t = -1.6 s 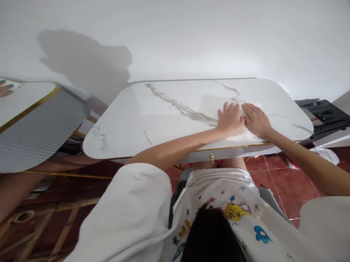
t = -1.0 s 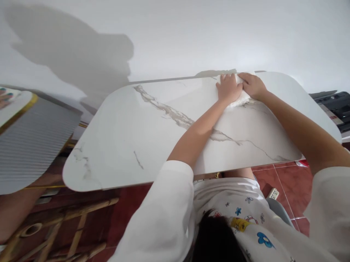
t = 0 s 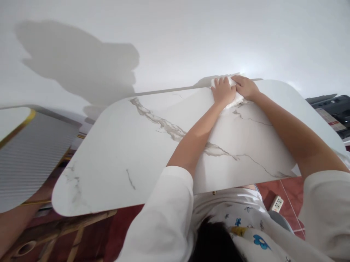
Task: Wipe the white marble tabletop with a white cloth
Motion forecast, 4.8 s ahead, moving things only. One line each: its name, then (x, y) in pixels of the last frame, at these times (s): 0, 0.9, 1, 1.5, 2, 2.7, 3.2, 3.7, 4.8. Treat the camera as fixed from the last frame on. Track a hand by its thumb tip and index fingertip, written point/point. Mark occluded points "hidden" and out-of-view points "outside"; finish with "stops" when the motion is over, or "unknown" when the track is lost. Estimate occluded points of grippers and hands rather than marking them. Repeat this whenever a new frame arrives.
white cloth: (230, 92) (242, 136) (246, 141) (267, 147) (272, 126) (250, 92) (246, 89) (256, 106) (296, 154)
left hand: (233, 87)/(231, 78) (241, 132)/(239, 117) (242, 139)/(241, 121) (267, 142)/(260, 124) (273, 120)/(269, 108) (251, 86)/(249, 78) (250, 83)/(247, 76) (257, 99)/(250, 89) (302, 146)/(290, 128)
right hand: (234, 84)/(229, 79) (246, 128)/(237, 116) (247, 134)/(239, 120) (272, 138)/(260, 123) (273, 117)/(265, 105) (252, 83)/(246, 78) (251, 81)/(245, 77) (258, 97)/(250, 89) (299, 141)/(288, 125)

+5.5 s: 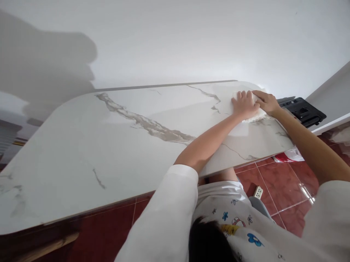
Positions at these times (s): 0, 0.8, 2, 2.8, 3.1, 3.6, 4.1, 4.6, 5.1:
white cloth: (254, 108) (234, 87) (268, 136) (268, 111) (259, 99) (249, 91) (271, 113) (265, 139) (173, 160)
left hand: (256, 102)/(253, 95) (235, 82)/(233, 76) (271, 132)/(265, 117) (274, 105)/(266, 96) (263, 93)/(258, 86) (255, 86)/(252, 80) (276, 109)/(269, 98) (271, 138)/(267, 120) (171, 161)/(173, 135)
right hand: (254, 100)/(249, 93) (234, 79)/(231, 76) (270, 128)/(261, 116) (271, 102)/(264, 96) (262, 91)/(255, 86) (257, 85)/(249, 81) (276, 106)/(267, 99) (271, 131)/(262, 122) (176, 152)/(174, 135)

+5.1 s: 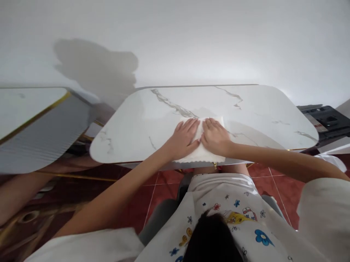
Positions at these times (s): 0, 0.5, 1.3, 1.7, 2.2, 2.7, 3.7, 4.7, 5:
white cloth: (199, 141) (125, 136) (149, 98) (148, 97) (126, 127) (132, 142) (165, 104) (166, 96) (162, 110)
left hand: (199, 140)/(202, 122) (116, 130)/(126, 118) (140, 93)/(147, 86) (143, 93)/(148, 86) (120, 122)/(129, 110) (124, 139)/(131, 124) (161, 101)/(164, 93) (163, 92)/(166, 87) (158, 106)/(160, 98)
right hand: (203, 135)/(202, 122) (122, 127)/(129, 117) (143, 91)/(150, 87) (144, 91)/(151, 87) (121, 120)/(129, 108) (125, 137)/(132, 123) (164, 101)/(167, 96) (164, 93)/(166, 87) (160, 106)/(163, 98)

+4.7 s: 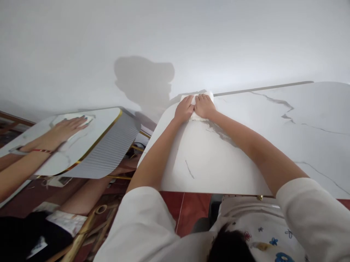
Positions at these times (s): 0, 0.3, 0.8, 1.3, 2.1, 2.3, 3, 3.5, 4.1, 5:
white cloth: (196, 107) (195, 123) (192, 160) (227, 167) (219, 109) (217, 102) (217, 105) (218, 135) (247, 169) (239, 108)
left hand: (194, 104)/(196, 97) (191, 120)/(192, 110) (186, 158)/(188, 140) (222, 163)/(220, 144) (216, 107)/(216, 98) (214, 100)/(215, 92) (215, 103)/(217, 95) (215, 134)/(218, 120) (243, 164)/(240, 142) (238, 103)/(240, 95)
right hand: (195, 104)/(197, 98) (193, 121)/(195, 111) (190, 158)/(191, 141) (228, 163)/(223, 145) (219, 106)/(219, 101) (217, 98)/(217, 95) (219, 101)/(218, 97) (220, 132)/(218, 123) (248, 164)/(238, 146) (239, 101)/(235, 96)

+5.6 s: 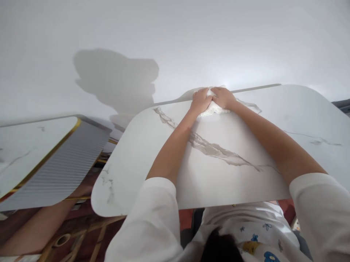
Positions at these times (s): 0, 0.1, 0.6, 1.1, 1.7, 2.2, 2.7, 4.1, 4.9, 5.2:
white cloth: (212, 102) (211, 102) (214, 116) (218, 156) (252, 172) (242, 132) (231, 106) (236, 149) (272, 146) (260, 121)
left hand: (208, 97)/(211, 90) (209, 97)/(211, 91) (210, 113)/(213, 105) (213, 155)/(216, 137) (247, 168)/(247, 148) (238, 128)/(238, 120) (228, 101)/(230, 96) (233, 147)/(232, 132) (269, 141)/(264, 129) (257, 117)/(253, 110)
right hand: (213, 96)/(211, 92) (213, 96)/(210, 92) (216, 112)/(212, 105) (220, 153)/(213, 138) (251, 165)/(239, 147) (242, 127)/(233, 116) (231, 100)/(226, 93) (237, 145)/(230, 130) (270, 138)/(258, 124) (257, 115)/(248, 106)

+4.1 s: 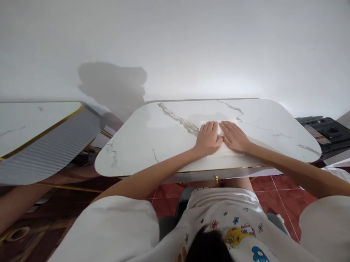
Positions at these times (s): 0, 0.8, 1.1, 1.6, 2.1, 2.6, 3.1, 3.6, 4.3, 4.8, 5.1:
white cloth: (221, 138) (247, 137) (241, 122) (232, 108) (230, 106) (235, 119) (240, 142) (264, 147) (252, 121) (244, 109) (243, 107)
left hand: (219, 135)/(219, 125) (245, 132)/(242, 125) (238, 117)/(237, 113) (231, 103)/(231, 99) (231, 102)/(231, 97) (233, 114)/(232, 108) (238, 137)/(237, 126) (262, 141)/(256, 128) (254, 115)/(249, 109) (246, 102)/(243, 99) (246, 100)/(243, 96)
right hand: (222, 134)/(218, 125) (246, 131)/(239, 122) (239, 116)/(234, 110) (233, 102)/(229, 98) unknown

